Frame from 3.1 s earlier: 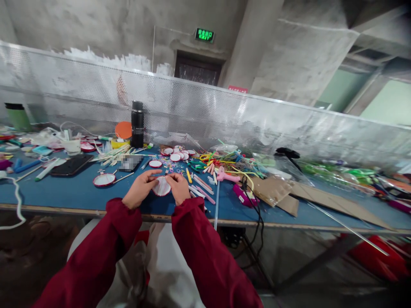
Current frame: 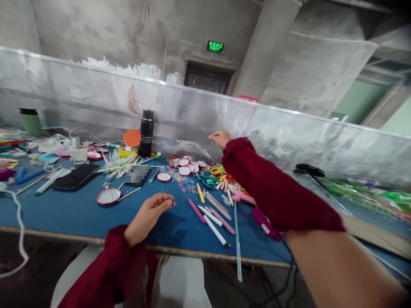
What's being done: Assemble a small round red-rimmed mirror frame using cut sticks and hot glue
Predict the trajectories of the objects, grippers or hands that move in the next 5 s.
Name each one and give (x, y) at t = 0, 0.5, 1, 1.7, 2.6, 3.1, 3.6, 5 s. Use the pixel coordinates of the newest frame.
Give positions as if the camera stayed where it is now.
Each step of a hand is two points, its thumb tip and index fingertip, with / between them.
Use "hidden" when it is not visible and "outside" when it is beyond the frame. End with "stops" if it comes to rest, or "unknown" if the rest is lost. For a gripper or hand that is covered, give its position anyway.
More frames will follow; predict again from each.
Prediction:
round red-rimmed mirror: (164, 177) (164, 177) (164, 177) (169, 184) (161, 205) (161, 208) (177, 208) (165, 201)
left hand: (174, 200)/(174, 199) (177, 209)/(168, 219) (180, 216)/(177, 217) (168, 187)/(169, 190) (162, 193)/(168, 183) (169, 202)/(167, 193) (178, 205)/(176, 209) (168, 202)/(165, 188)
right hand: (208, 137)/(210, 138) outside (186, 284)/(179, 283) (182, 276)/(172, 273) (164, 218)/(162, 207) (164, 216)/(161, 208) (181, 204)/(183, 203) (217, 199)/(213, 198)

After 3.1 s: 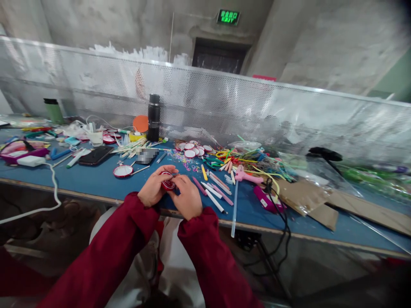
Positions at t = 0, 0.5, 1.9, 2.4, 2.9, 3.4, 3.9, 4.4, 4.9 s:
round red-rimmed mirror: (168, 181) (182, 181) (171, 175) (171, 179) (172, 179) (176, 182) (168, 181) (169, 184) (174, 181)
left hand: (174, 174)/(173, 168) (182, 177)/(180, 182) (173, 174)/(171, 164) (170, 171)/(172, 170) (173, 172)/(173, 175) (175, 177)/(175, 175) (167, 173)/(168, 171) (172, 176)/(172, 175) (177, 174)/(175, 175)
right hand: (170, 186)/(168, 180) (185, 177)/(187, 178) (213, 164)/(211, 165) unknown

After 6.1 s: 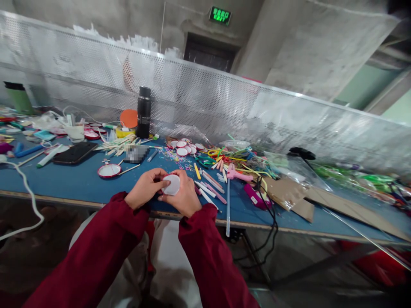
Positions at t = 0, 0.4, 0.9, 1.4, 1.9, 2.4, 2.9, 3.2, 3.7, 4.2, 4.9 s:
round red-rimmed mirror: (170, 185) (166, 174) (161, 170) (161, 169) (161, 169) (169, 178) (167, 183) (166, 183) (166, 184) (167, 183) (163, 172)
left hand: (173, 182)/(169, 180) (166, 172)/(160, 172) (162, 167)/(154, 170) (162, 167)/(152, 168) (162, 167)/(153, 168) (169, 174)/(169, 171) (166, 173)/(164, 172) (166, 174)/(164, 173) (163, 169)/(165, 168) (168, 171)/(167, 171) (164, 167)/(163, 170)
right hand: (161, 194)/(171, 175) (163, 187)/(167, 177) (165, 187)/(165, 189) (165, 187)/(164, 187) (169, 183)/(167, 183) (172, 182)/(174, 184) (173, 182)/(172, 188) (172, 183)/(170, 189) (171, 184)/(170, 189) (173, 183)/(171, 189) (197, 179)/(197, 179)

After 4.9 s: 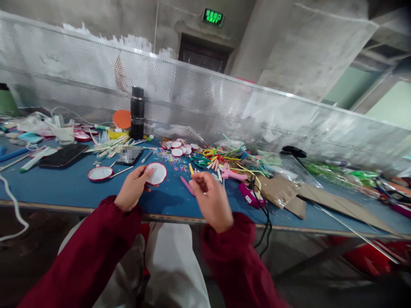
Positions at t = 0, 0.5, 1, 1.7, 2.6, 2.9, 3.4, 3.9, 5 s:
round red-rimmed mirror: (155, 174) (154, 175) (154, 174) (158, 180) (146, 188) (153, 178) (161, 183) (161, 186) (153, 173)
left hand: (157, 169)/(156, 172) (152, 166)/(155, 169) (152, 167)/(155, 168) (157, 173)/(160, 171) (150, 177)/(153, 185) (153, 170)/(156, 170) (162, 176)/(161, 177) (162, 180)/(160, 183) (153, 169)/(151, 173)
right hand: (190, 180)/(190, 180) (194, 171)/(195, 172) (184, 169)/(187, 168) (161, 173)/(163, 172) (161, 196)/(158, 195) (171, 188)/(165, 173) (156, 199)/(171, 169) (151, 202)/(162, 173) (156, 189)/(156, 193)

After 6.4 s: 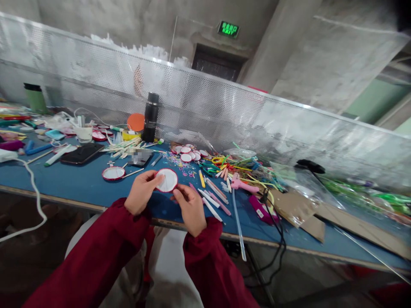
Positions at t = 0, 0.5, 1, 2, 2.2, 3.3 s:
round red-rimmed mirror: (166, 181) (171, 190) (170, 191) stops
left hand: (167, 175)/(164, 179) (170, 180)/(173, 175) (173, 181)/(171, 179) (173, 183)/(170, 182) (169, 176)/(169, 176) (168, 180)/(168, 180)
right hand: (174, 189)/(172, 185) (174, 192)/(178, 193) (174, 194)/(177, 195) (174, 196)/(175, 188) stops

